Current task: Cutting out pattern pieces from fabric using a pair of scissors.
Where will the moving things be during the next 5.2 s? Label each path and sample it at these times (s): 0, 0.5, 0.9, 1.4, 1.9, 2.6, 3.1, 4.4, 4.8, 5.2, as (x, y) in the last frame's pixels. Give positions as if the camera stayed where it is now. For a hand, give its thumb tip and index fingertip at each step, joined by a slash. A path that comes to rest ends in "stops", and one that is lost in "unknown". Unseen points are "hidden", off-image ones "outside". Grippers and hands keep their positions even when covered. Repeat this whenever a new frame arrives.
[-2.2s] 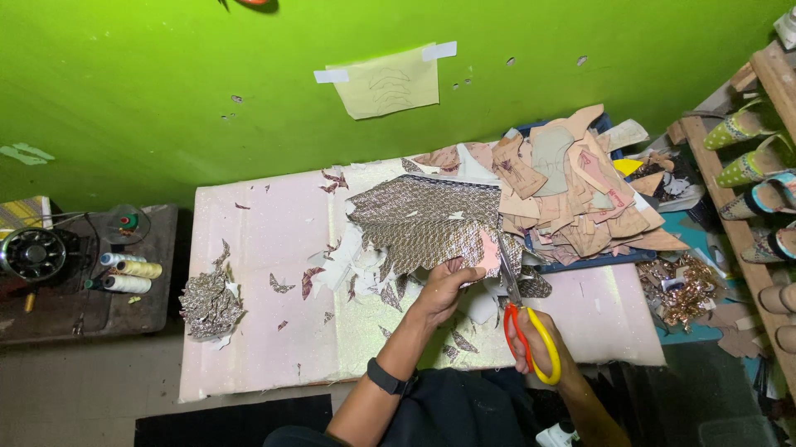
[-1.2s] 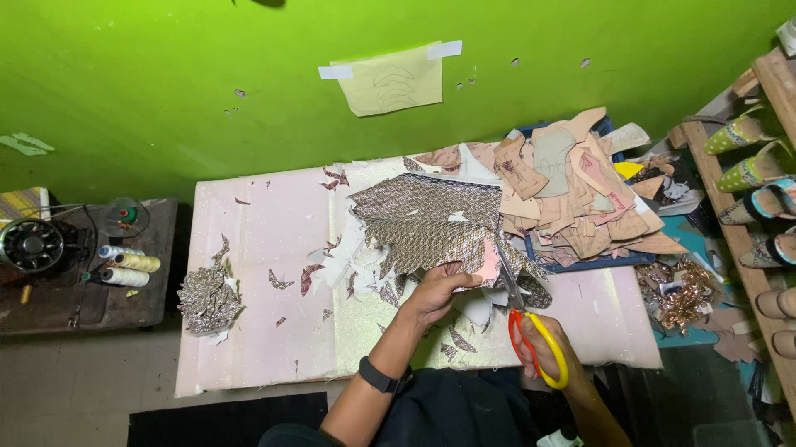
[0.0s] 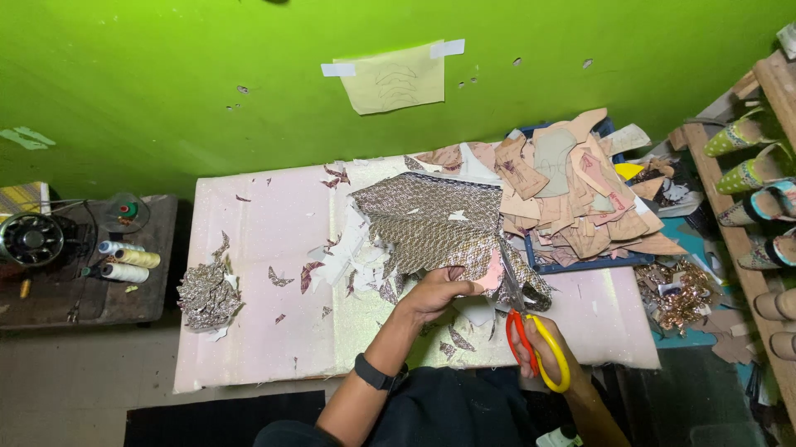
scissors with red and yellow handles: (521, 309) (521, 309) (523, 310) (543, 325) (515, 277) (527, 244) (485, 242) (455, 262) stops
metallic patterned fabric sheet: (433, 222) (433, 223) (433, 224) (432, 224) (433, 227) (429, 225) (428, 222) (429, 240) stops
pink pattern template with fabric piece: (491, 272) (491, 273) (491, 275) (467, 268) (483, 288) (484, 281) (437, 277) (420, 323) (423, 317) (427, 314)
left hand: (477, 289)/(485, 271) (475, 289)/(482, 272) (474, 290)/(482, 275) (452, 280)/(460, 264) (464, 302)/(476, 280) (466, 297)/(480, 271) (441, 292)/(435, 268) (432, 324)/(418, 311) (432, 319)/(423, 313) (415, 316)/(422, 310)
right hand: (530, 318)/(517, 341) (531, 318)/(519, 344) (529, 317)/(525, 346) (541, 350)/(543, 359) (494, 298)/(503, 284) (494, 268)/(512, 263) (460, 264)/(470, 260) (437, 305)/(444, 293) (440, 301)/(448, 287) (440, 298)/(449, 282)

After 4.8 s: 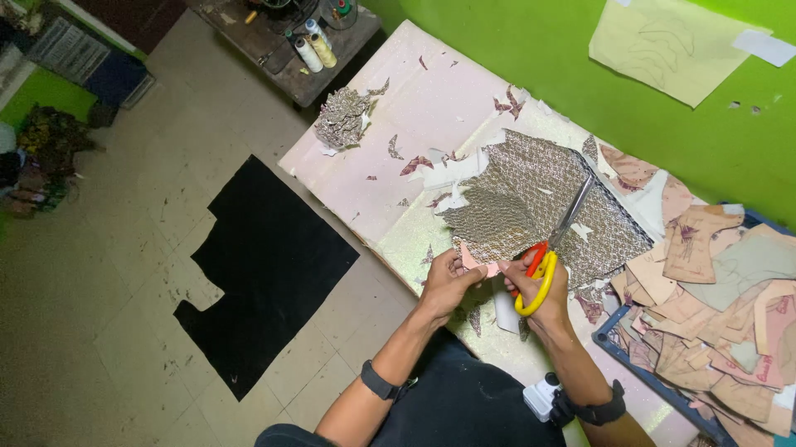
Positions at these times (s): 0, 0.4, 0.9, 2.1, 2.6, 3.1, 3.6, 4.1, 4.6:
scissors with red and yellow handles: (551, 243) (555, 243) (545, 257) (513, 294) stops
pink pattern template with fabric piece: (478, 263) (483, 263) (469, 255) (455, 260) (454, 264) (457, 266) (459, 271) (464, 275) (468, 275)
left hand: (483, 270)/(480, 260) (473, 255)/(482, 257) (475, 263)/(477, 244) (457, 270)/(462, 240) (457, 274)/(465, 244) (460, 278)/(471, 246) (460, 282)/(472, 249) (464, 289)/(477, 255) (468, 287)/(481, 251)
right hand: (503, 264)/(521, 261) (506, 262)/(525, 258) (518, 274)/(527, 278) (521, 309)/(525, 322) (529, 313)/(532, 319) (538, 315)/(549, 317) (552, 322)/(545, 315) (549, 332)/(540, 315) (538, 331)/(540, 310)

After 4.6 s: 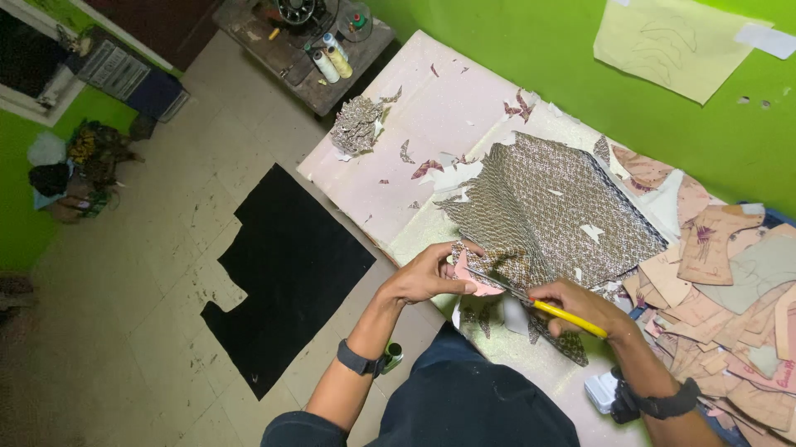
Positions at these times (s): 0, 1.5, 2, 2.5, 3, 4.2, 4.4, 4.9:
scissors with red and yellow handles: (524, 298) (517, 295) (514, 294) (512, 290) (538, 265) (586, 235) (577, 233) (562, 249)
pink pattern template with fabric piece: (471, 277) (492, 271) (499, 272) (498, 269) (470, 267) (480, 204) (485, 194) (483, 194)
left hand: (472, 289)/(485, 253) (496, 283)/(493, 240) (501, 286)/(498, 240) (499, 282)/(498, 230) (471, 281)/(469, 231) (479, 220)/(483, 167) (473, 196)/(481, 170) (471, 184)/(466, 181)
right hand: (545, 333)/(549, 313) (540, 323)/(530, 321) (529, 316)/(521, 319) (534, 313)/(524, 319) (539, 284)/(531, 299) (514, 219)/(538, 221) (514, 210)/(536, 218) (504, 215)/(523, 225)

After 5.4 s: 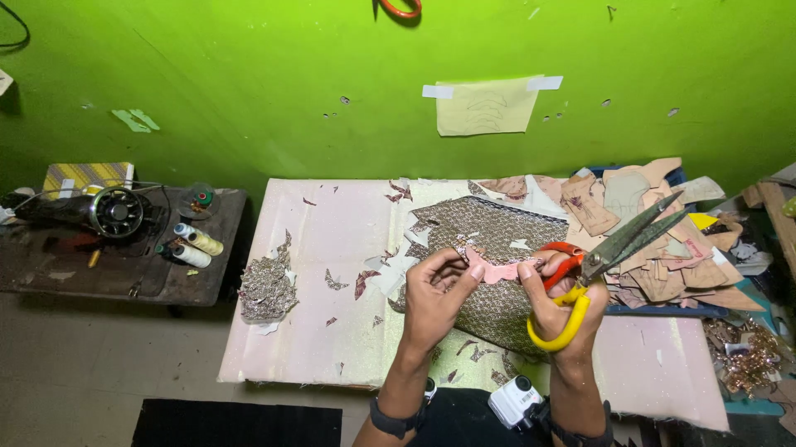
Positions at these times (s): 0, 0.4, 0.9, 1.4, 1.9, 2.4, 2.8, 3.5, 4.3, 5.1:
scissors with red and yellow handles: (585, 271) (589, 253) (566, 240) (583, 249) (586, 259) (574, 285) (541, 318) stops
pink pattern template with fabric piece: (496, 269) (498, 249) (484, 239) (497, 288) (505, 300) (494, 284) (500, 293) stops
left hand: (481, 271)/(481, 260) (480, 248)/(474, 248) (470, 233)/(465, 230) (493, 276)/(488, 271) (504, 284)/(500, 279) (486, 266)/(485, 252) (492, 270)/(493, 256) (498, 282)/(503, 266) stops
right hand: (525, 269)/(547, 269) (527, 252)/(549, 248) (510, 250)/(528, 247) (527, 269)/(538, 265) (524, 273)/(541, 265) (554, 306)/(547, 293) (536, 338)/(517, 321) (542, 336)/(517, 322) (535, 330)/(512, 322) (539, 329)/(509, 323)

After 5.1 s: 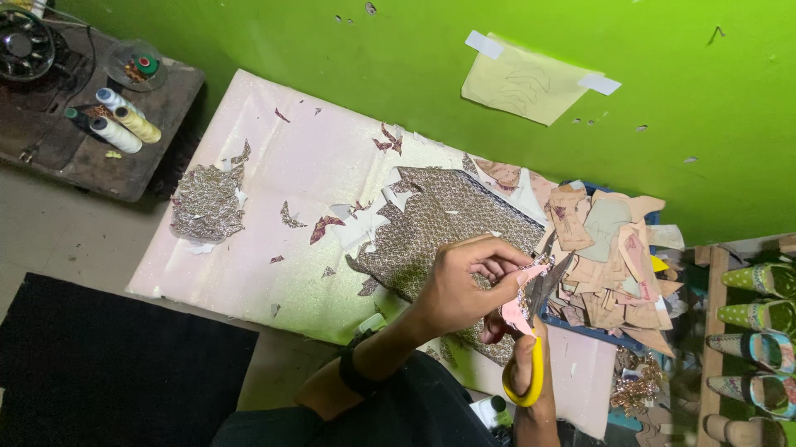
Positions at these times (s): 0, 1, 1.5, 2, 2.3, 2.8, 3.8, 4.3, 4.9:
scissors with red and yellow handles: (532, 320) (533, 320) (533, 321) (574, 308) (582, 308) (594, 304) (612, 290) (597, 292) (550, 309)
pink pattern template with fabric piece: (517, 300) (516, 301) (520, 301) (494, 308) (486, 309) (502, 281) (530, 241) (514, 244) (492, 229)
left hand: (519, 279)/(528, 262) (518, 281)/(533, 259) (518, 281)/(533, 259) (499, 277)/(517, 264) (494, 300)/(511, 288) (511, 290)/(518, 258) (517, 285)/(543, 265) (529, 258)/(533, 246) (503, 241)/(507, 227)
right hand: (535, 340)/(492, 317) (533, 341)/(491, 313) (537, 345)/(496, 318) (556, 326)/(541, 310) (518, 313)/(539, 302) (534, 296)/(557, 293) (561, 262)/(584, 275) (547, 266)/(568, 277) (527, 318)/(530, 301)

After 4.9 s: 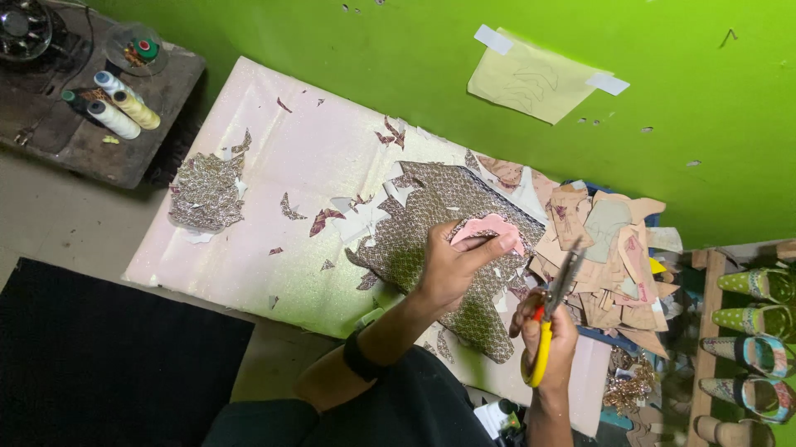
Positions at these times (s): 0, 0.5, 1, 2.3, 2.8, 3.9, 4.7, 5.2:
scissors with red and yellow handles: (549, 310) (516, 316) (516, 315) (522, 319) (523, 320) (541, 314) (594, 309) (555, 312)
pink pattern template with fabric piece: (493, 228) (490, 232) (499, 239) (502, 244) (499, 244) (507, 259) (526, 278) (513, 260)
left hand: (503, 241)/(508, 227) (503, 249)/(506, 236) (513, 257)/(513, 247) (516, 265)/(518, 248) (510, 262)/(505, 246) (517, 274)/(510, 258) (526, 285)/(530, 273) (508, 264)/(510, 243)
right hand: (525, 318)/(528, 302) (517, 336)/(493, 319) (518, 332)/(490, 319) (530, 347)/(496, 329) (526, 345)/(504, 334) (537, 340)/(516, 329) (539, 294)/(558, 294) (538, 324)/(531, 315)

